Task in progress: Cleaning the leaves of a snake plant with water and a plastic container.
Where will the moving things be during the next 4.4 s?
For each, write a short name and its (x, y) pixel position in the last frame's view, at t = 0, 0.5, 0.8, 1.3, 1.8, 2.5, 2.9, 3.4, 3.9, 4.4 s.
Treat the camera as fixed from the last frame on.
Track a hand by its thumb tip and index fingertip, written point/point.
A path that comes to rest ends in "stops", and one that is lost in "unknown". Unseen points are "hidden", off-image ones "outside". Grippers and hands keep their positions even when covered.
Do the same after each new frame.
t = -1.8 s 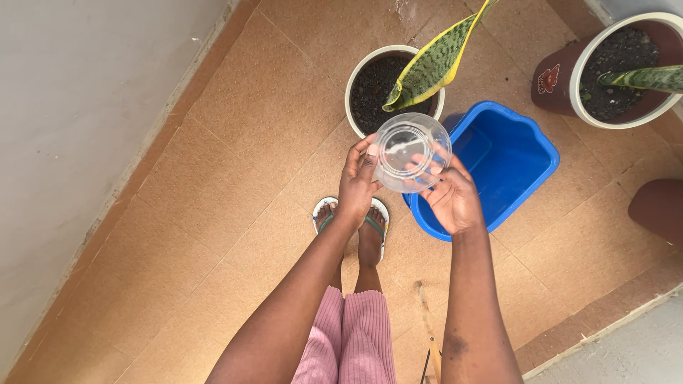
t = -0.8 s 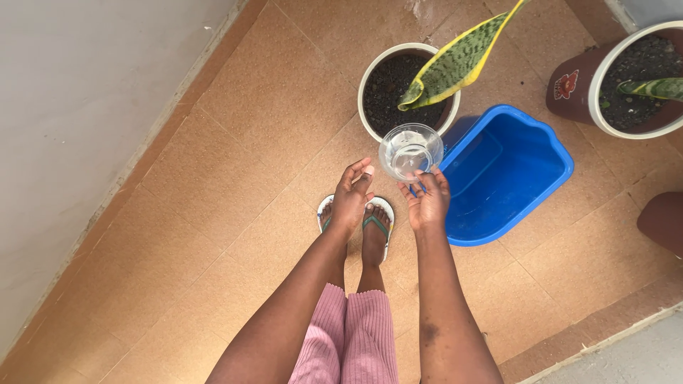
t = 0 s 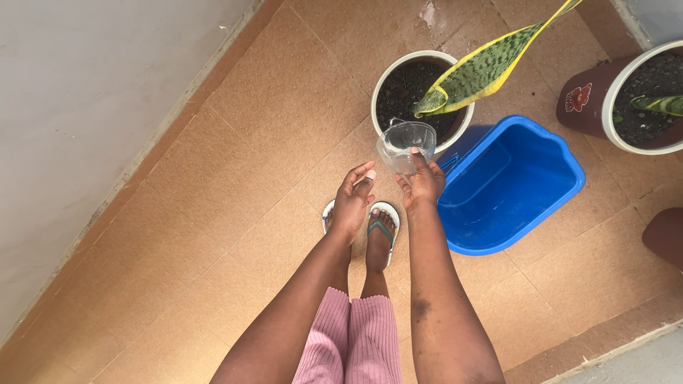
clear plastic container: (407, 147) (417, 160) (423, 161) (421, 154) (462, 147) (459, 140) (409, 159) (388, 134) (372, 116) (376, 98)
left hand: (371, 175)/(372, 164) (379, 176)/(380, 166) (383, 176)/(385, 166) (385, 175)/(387, 166) (387, 176)/(389, 167) (387, 174)/(389, 165) (384, 177)/(360, 160) (370, 152)/(353, 141) (378, 138)/(346, 116) (395, 120)/(349, 91)
right hand: (414, 150)/(422, 156) (426, 165)/(439, 171) (428, 162)/(446, 173) (429, 159)/(446, 167) (469, 153)/(486, 162) (469, 152)/(480, 154) (424, 179)/(419, 177) (408, 153)/(401, 150) (409, 156)/(400, 153) (414, 161)/(406, 160)

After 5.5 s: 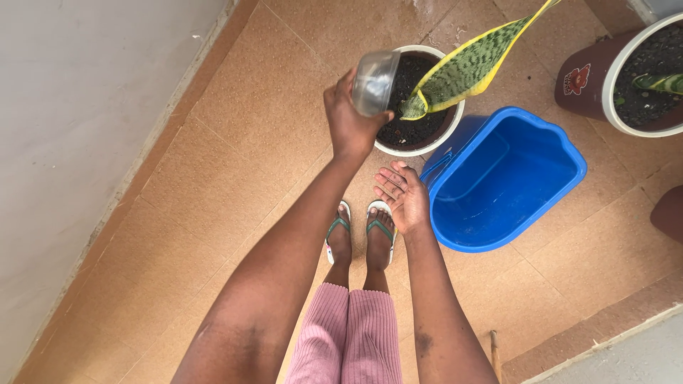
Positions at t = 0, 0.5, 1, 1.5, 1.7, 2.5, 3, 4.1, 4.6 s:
clear plastic container: (376, 83) (371, 113) (356, 114) (399, 178) (433, 195) (477, 194) (495, 168) (518, 169) (526, 181)
left hand: (393, 119)/(350, 69) (389, 146)/(344, 105) (347, 132)/(319, 123) (369, 194)/(358, 170) (406, 205)/(396, 180) (490, 227)/(479, 204) (497, 219)/(483, 199) (480, 225)/(470, 204) (478, 224)/(463, 199)
right hand: (404, 166)/(392, 164) (408, 164)/(396, 162) (410, 166)/(399, 163) (430, 186)/(424, 165) (456, 200)/(448, 181) (481, 192)/(495, 208) (480, 164)/(504, 182) (514, 192)/(522, 178) (522, 205)/(531, 186)

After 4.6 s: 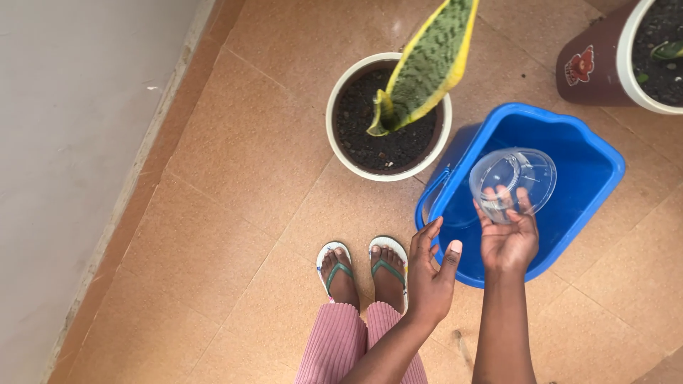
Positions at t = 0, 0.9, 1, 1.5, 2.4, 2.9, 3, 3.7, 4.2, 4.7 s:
clear plastic container: (512, 185) (441, 208) (432, 199) (408, 174) (406, 181) (404, 181) (404, 181) (398, 179) (386, 172) (379, 169)
left hand: (458, 244)/(440, 217) (411, 210)/(397, 186) (394, 199)/(388, 176) (383, 182)/(370, 164) (379, 184)/(367, 166) (378, 185)/(366, 169) (379, 184)/(367, 168) (378, 184)/(361, 169) (387, 185)/(355, 167) (387, 186)/(351, 168)
right hand: (512, 212)/(521, 188) (470, 217)/(468, 190) (464, 204)/(462, 180) (402, 182)/(406, 158) (409, 141)/(409, 136) (401, 76)/(392, 61) (401, 72)/(391, 55) (450, 122)/(447, 119) (424, 162)/(416, 157) (414, 156)/(398, 151)

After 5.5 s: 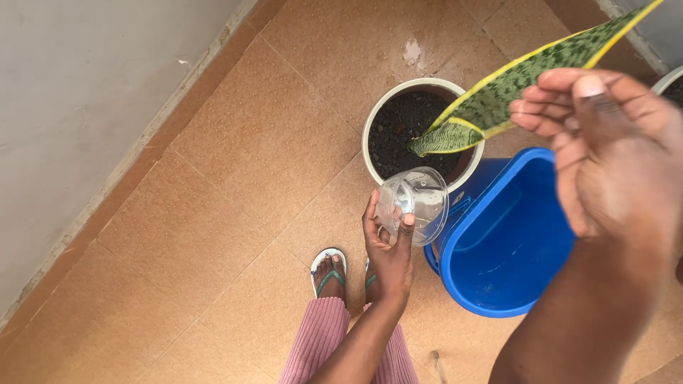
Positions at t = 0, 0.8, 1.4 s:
left hand: (414, 217)/(375, 195) (404, 219)/(365, 200) (401, 223)/(365, 204)
right hand: (588, 76)/(554, 82) (497, 134)/(497, 101) (461, 163)/(460, 157)

